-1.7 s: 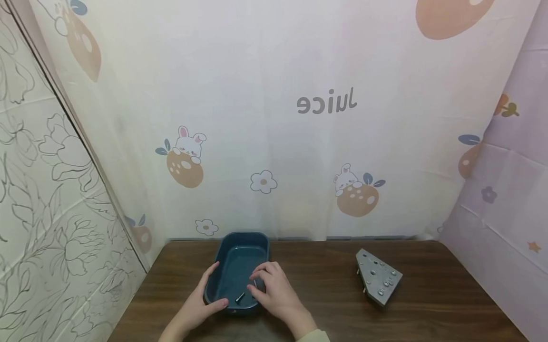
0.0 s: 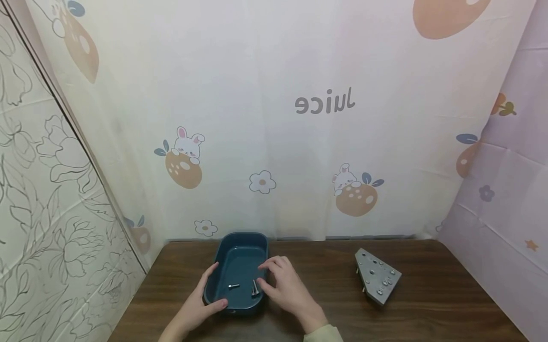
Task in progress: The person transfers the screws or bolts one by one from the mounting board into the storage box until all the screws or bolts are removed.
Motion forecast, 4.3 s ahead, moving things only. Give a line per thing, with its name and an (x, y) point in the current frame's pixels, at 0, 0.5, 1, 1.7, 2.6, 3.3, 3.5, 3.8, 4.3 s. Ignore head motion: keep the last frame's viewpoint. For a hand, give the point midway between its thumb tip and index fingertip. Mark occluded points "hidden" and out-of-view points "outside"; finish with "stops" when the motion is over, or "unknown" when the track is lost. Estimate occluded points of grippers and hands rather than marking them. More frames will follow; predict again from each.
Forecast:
right hand: (265, 278) (273, 276) (290, 272) (325, 269) (382, 263) (399, 267) (399, 271) stops

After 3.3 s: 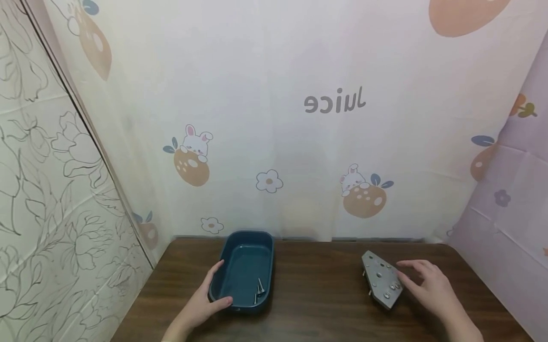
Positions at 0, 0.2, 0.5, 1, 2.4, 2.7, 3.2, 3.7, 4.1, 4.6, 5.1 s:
silver metal bolt: (397, 272) (397, 272) (399, 273) (399, 273) (400, 275) (400, 275) (396, 275) (377, 272) (352, 269) (320, 268) (290, 269)
right hand: (408, 272) (408, 275) (408, 278) (408, 279) (412, 271) (412, 271) (407, 269) (387, 268) (363, 266) (330, 265) (299, 266)

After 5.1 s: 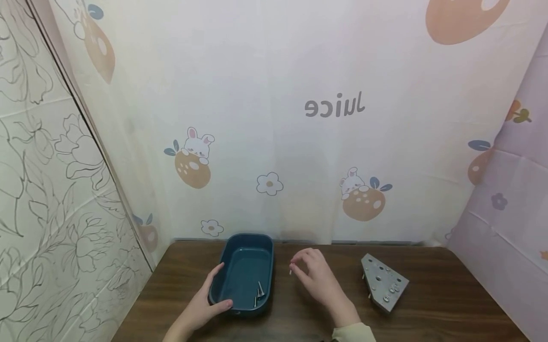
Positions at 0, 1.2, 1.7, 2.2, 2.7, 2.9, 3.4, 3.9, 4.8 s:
silver metal bolt: (290, 271) (264, 273) (254, 280) (251, 285) (251, 287) (251, 302) stops
right hand: (299, 268) (270, 270) (260, 278) (256, 282) (256, 285) (257, 285) (260, 284) (265, 281) (288, 281)

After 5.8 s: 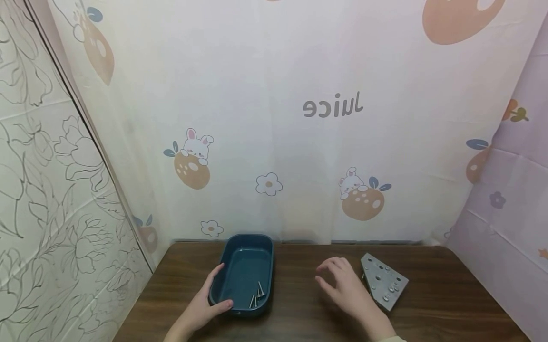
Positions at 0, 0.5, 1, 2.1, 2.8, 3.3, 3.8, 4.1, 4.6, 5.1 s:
silver metal bolt: (392, 290) hidden hidden (392, 286) (391, 286) (391, 285) (392, 286) (392, 286) (391, 282) (380, 276)
right hand: (326, 277) (350, 268) (383, 266) (399, 287) (400, 291) (401, 288) (402, 286) (402, 285) (403, 280) (391, 273)

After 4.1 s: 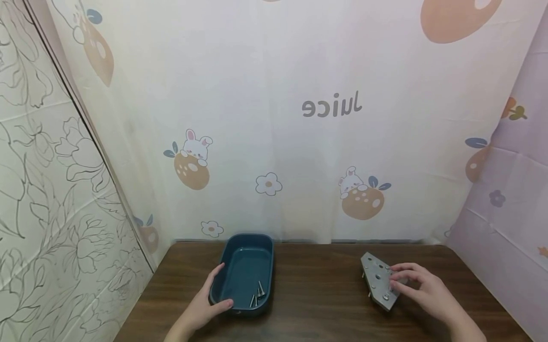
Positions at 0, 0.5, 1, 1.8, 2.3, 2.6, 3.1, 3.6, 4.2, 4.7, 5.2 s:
silver metal bolt: (391, 285) (391, 281) (379, 275) (359, 271) (330, 270) (308, 274) (282, 272) (268, 273) (259, 278) (256, 283) (254, 286)
right hand: (402, 284) (402, 279) (391, 272) (370, 268) (340, 267) (316, 271) (290, 271) (275, 272) (266, 278) (262, 282) (260, 286)

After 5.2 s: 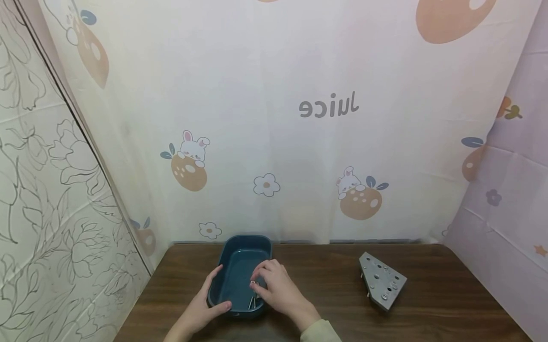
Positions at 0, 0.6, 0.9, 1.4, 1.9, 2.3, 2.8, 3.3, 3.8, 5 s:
silver metal bolt: (253, 288) (254, 300) stops
right hand: (259, 288) (260, 287) (261, 286) (266, 284) (279, 280) (291, 277) (309, 278) (327, 283) (352, 284) (392, 301)

